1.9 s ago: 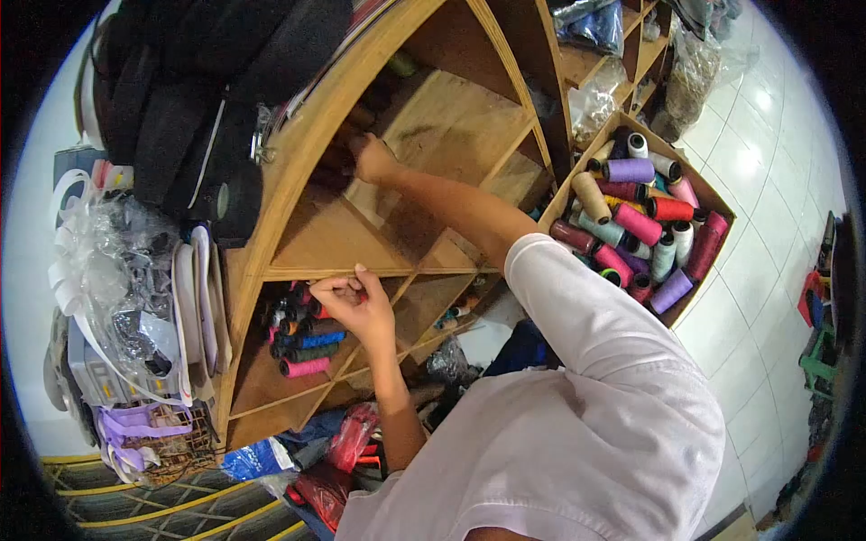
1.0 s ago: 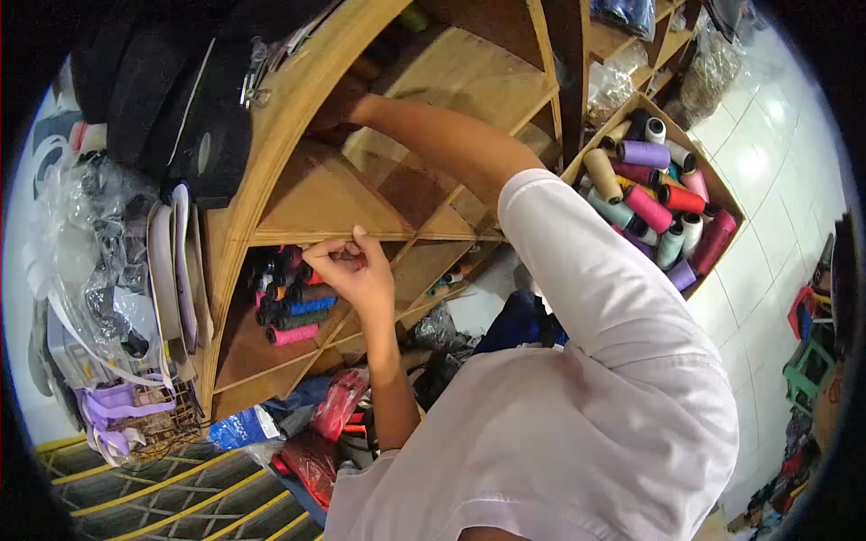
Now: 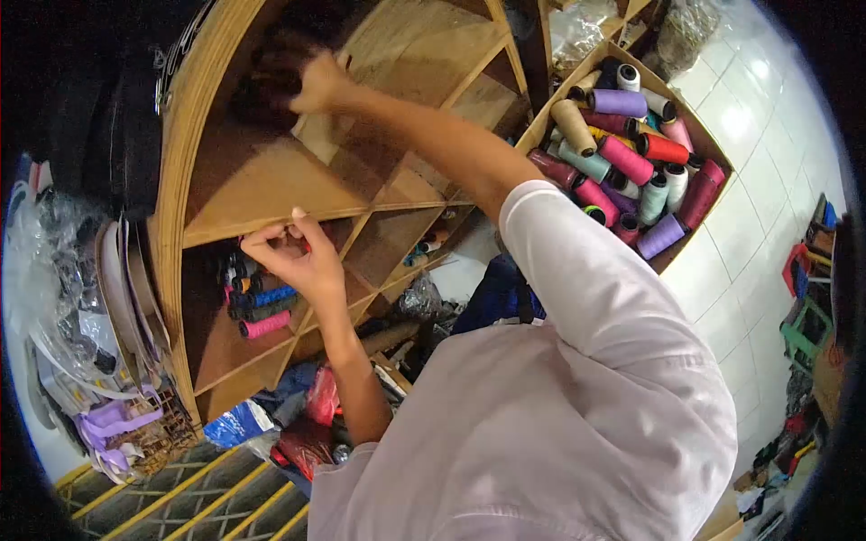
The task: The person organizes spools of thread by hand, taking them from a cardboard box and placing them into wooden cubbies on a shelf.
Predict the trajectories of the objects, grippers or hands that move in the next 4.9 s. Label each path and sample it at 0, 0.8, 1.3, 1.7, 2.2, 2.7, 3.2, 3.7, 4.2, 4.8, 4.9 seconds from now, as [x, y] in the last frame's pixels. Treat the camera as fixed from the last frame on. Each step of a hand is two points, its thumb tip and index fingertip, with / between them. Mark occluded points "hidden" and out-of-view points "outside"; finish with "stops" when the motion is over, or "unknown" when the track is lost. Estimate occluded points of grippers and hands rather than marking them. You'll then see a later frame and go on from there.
right hand: [275, 102]/[273, 59] [207, 109]/[202, 95] [217, 110]/[214, 99] [226, 89]/[225, 83] [267, 72]/[258, 66] [304, 106]/[311, 88] [243, 105]/[233, 80] [280, 104]/[246, 70] [258, 120]/[244, 77] [250, 112]/[238, 94] [253, 110]/[245, 93]

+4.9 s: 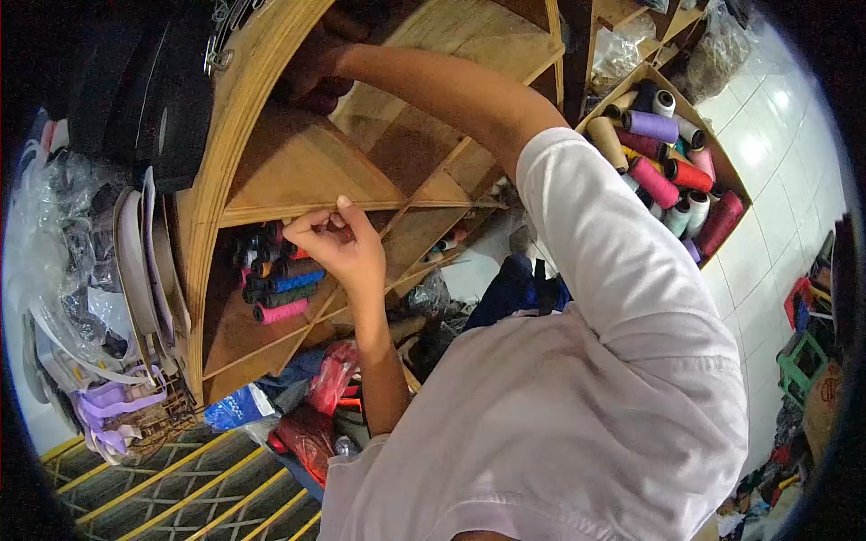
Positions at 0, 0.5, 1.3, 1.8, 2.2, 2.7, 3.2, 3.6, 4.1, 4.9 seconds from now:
red thread spool: [689, 176] [689, 176] [689, 176] [689, 176] [689, 176] [689, 176] [689, 176] [688, 175] [697, 184] [557, 119]
left hand: [344, 197]/[320, 212] [344, 199]/[322, 213] [343, 198]/[323, 214] [336, 188]/[284, 179] [331, 187]/[288, 186] [333, 185]/[281, 181] [334, 180]/[294, 179] [333, 181]/[295, 183] [334, 190]/[297, 196] [342, 198]/[309, 207]
right hand: [289, 89]/[282, 71] [298, 94]/[286, 62] [377, 122]/[368, 76] [589, 243]/[593, 240] [686, 177]/[689, 177] [706, 223]/[715, 208] [692, 205]/[707, 177] [695, 202]/[715, 179] [700, 192]/[719, 174] [561, 120]/[562, 81]

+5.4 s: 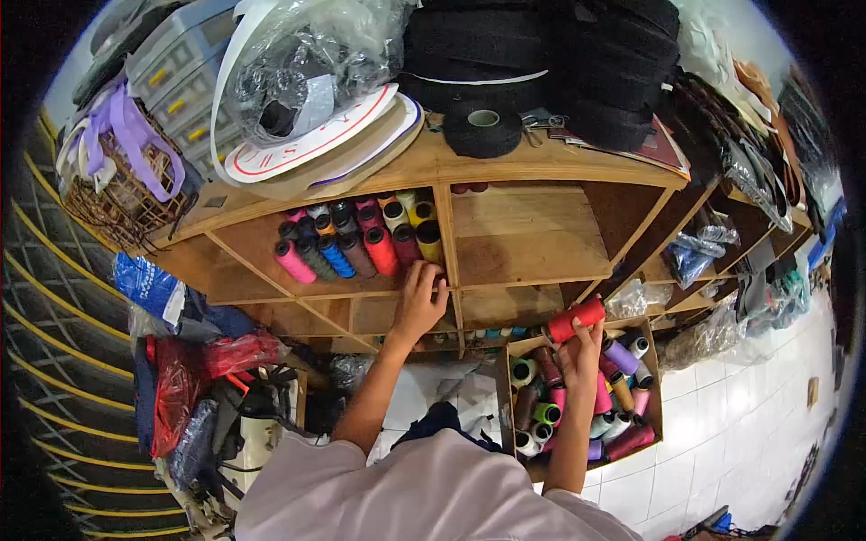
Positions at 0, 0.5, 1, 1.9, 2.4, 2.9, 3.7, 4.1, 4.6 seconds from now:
red thread spool: [575, 321] [580, 275] hidden hidden hidden hidden [500, 172] stops
left hand: [442, 281]/[438, 273] [435, 298]/[436, 285] [442, 315]/[447, 303] [448, 316]/[449, 304] [443, 316]/[448, 294] [443, 316]/[442, 305] [438, 315]/[437, 306] [438, 322]/[437, 318] [438, 312]/[439, 309]
right hand: [575, 321]/[594, 299] [570, 278]/[584, 262] [504, 187]/[519, 173] [497, 186]/[508, 180] [492, 188]/[504, 177] [495, 298]/[495, 267] [493, 435]/[500, 406] [485, 445]/[499, 425] [491, 477]/[502, 466]

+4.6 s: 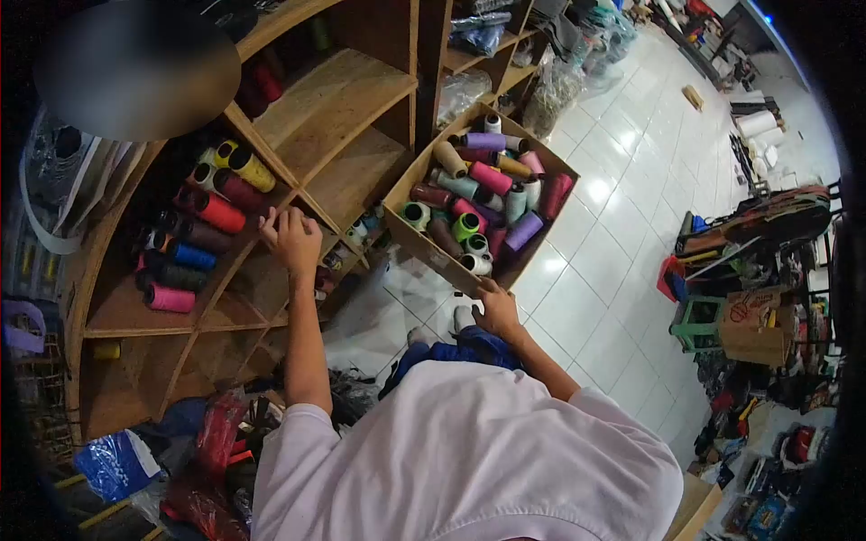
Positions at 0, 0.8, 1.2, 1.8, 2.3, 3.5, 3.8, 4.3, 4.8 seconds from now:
golden brown thread spool: [514, 166] [514, 166] [514, 166] [514, 166] [513, 139] [289, 72] [292, 71] [288, 75] [283, 70]
left hand: [300, 217]/[299, 215] [307, 213]/[305, 211] [451, 246]/[427, 231] [459, 257]/[439, 236] stops
right hand: [476, 310]/[475, 295] [494, 242]/[490, 234] [520, 221]/[515, 216] [516, 178]/[517, 162] [512, 140]/[510, 124] [291, 74]/[291, 53] [295, 72]/[294, 57] [291, 81]/[305, 82] [293, 85]/[306, 80]

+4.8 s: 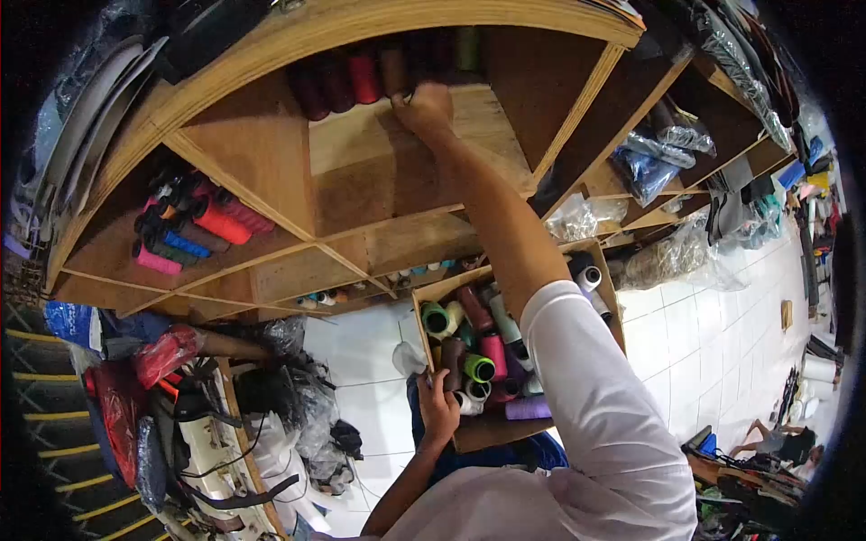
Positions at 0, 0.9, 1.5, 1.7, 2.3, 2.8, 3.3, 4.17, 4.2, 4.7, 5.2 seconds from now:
crimson thread spool: [583, 397] [583, 397] [583, 397] [583, 397] [583, 397] [583, 397] [583, 397] [583, 397] [583, 397] [577, 391] [595, 355]
right hand: [395, 98]/[416, 99] [410, 36]/[428, 21] [370, 21]/[387, 1] [374, 30]/[390, 11] [358, 49]/[370, 28] [357, 138]/[362, 109] [348, 141]/[367, 102] [559, 422]/[567, 406] [559, 421]/[568, 405] [579, 413]/[606, 387] [626, 375]/[636, 370]

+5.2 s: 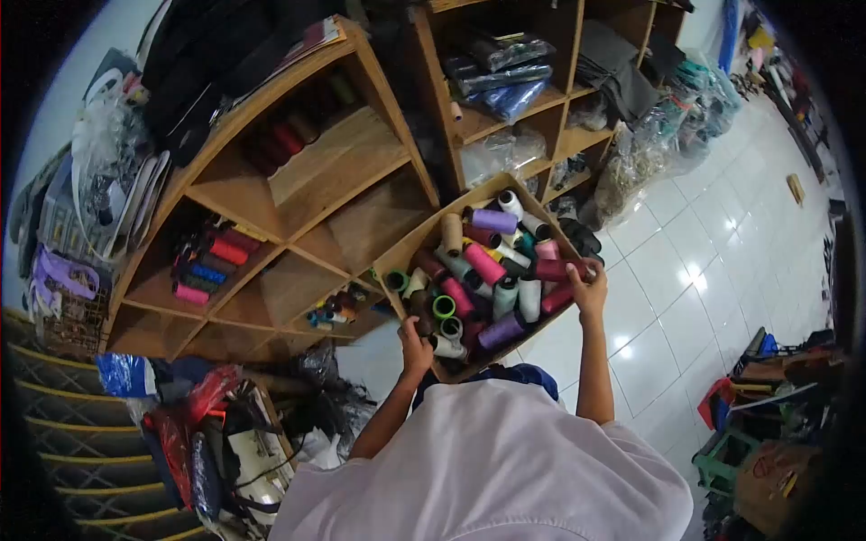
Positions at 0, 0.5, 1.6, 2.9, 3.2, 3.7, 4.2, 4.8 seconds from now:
cream thread spool: hidden hidden [534, 265] [315, 120] [319, 120] [321, 121] [319, 123] [261, 103]
crimson thread spool: [556, 270] [522, 255] stops
left hand: [422, 339]/[416, 317] [421, 335]/[405, 311] [424, 329]/[397, 309] [401, 312]/[388, 306] stops
right hand: [567, 263]/[581, 259] [559, 285]/[560, 272] [565, 272]/[550, 269] [319, 134]/[338, 122] [318, 128]/[331, 110] [327, 130]/[339, 108] [326, 129]/[333, 109] [565, 475]/[494, 500]

